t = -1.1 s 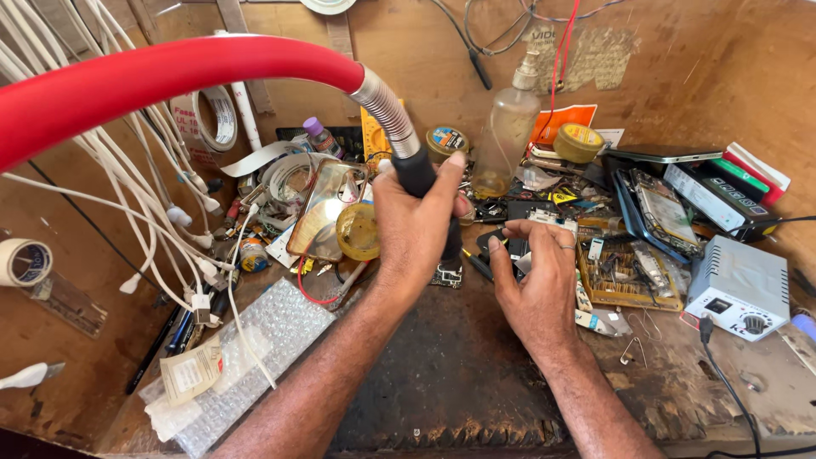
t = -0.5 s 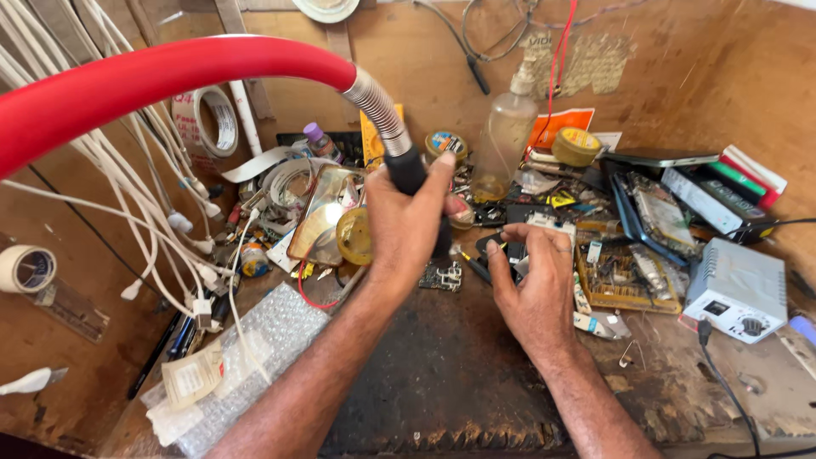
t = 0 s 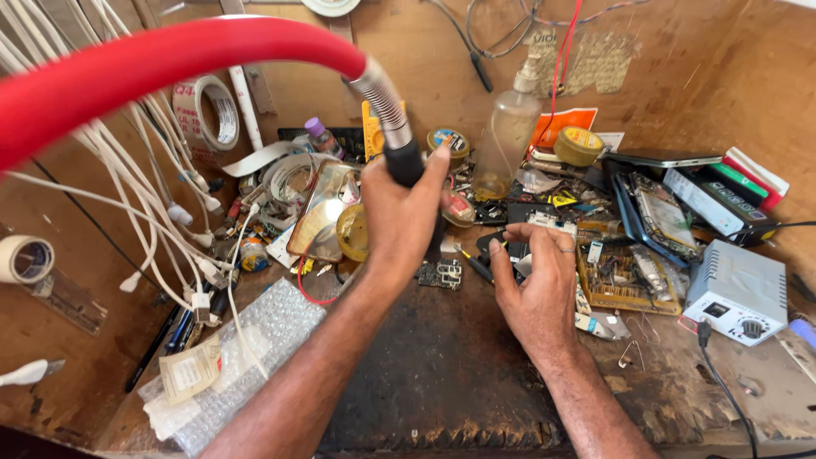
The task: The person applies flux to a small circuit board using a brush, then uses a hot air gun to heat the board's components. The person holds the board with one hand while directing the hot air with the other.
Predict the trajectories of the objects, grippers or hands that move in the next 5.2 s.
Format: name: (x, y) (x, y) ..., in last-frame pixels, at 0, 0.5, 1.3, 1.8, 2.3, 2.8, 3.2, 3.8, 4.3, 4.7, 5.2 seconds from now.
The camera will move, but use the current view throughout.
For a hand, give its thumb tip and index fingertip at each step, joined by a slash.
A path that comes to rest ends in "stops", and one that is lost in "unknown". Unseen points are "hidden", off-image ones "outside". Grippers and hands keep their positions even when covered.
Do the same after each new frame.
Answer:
hot air gun with black handle and red hose: (404, 164) (394, 164) (385, 170) (389, 160) (396, 166) (394, 159) (405, 168) (410, 166) (418, 158) (411, 168) (430, 162)
left hand: (447, 151)/(446, 182) (431, 154)/(433, 179) (430, 152)/(431, 181) (430, 150)/(431, 178) (429, 152)/(429, 183) (436, 147)/(437, 177) (450, 149)/(449, 178) (455, 148)/(454, 182) (455, 148)/(452, 179) (457, 152)/(453, 182) (460, 148)/(457, 176)

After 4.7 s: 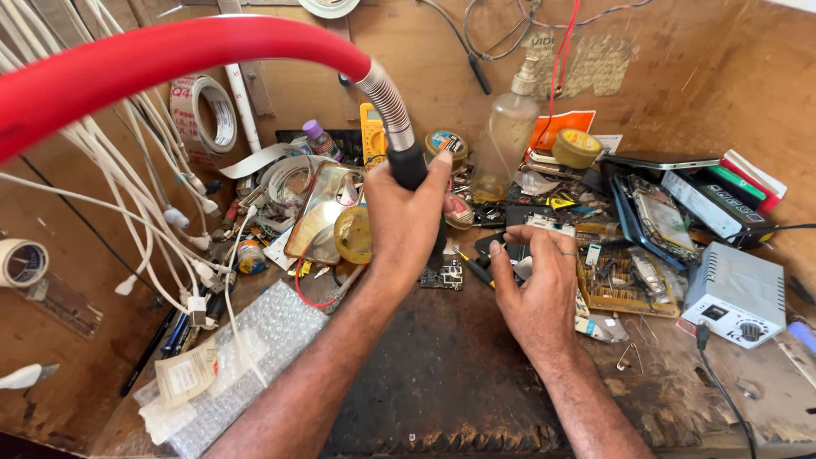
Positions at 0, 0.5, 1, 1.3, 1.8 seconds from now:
hot air gun with black handle and red hose: (408, 167) (427, 161) (413, 160) stops

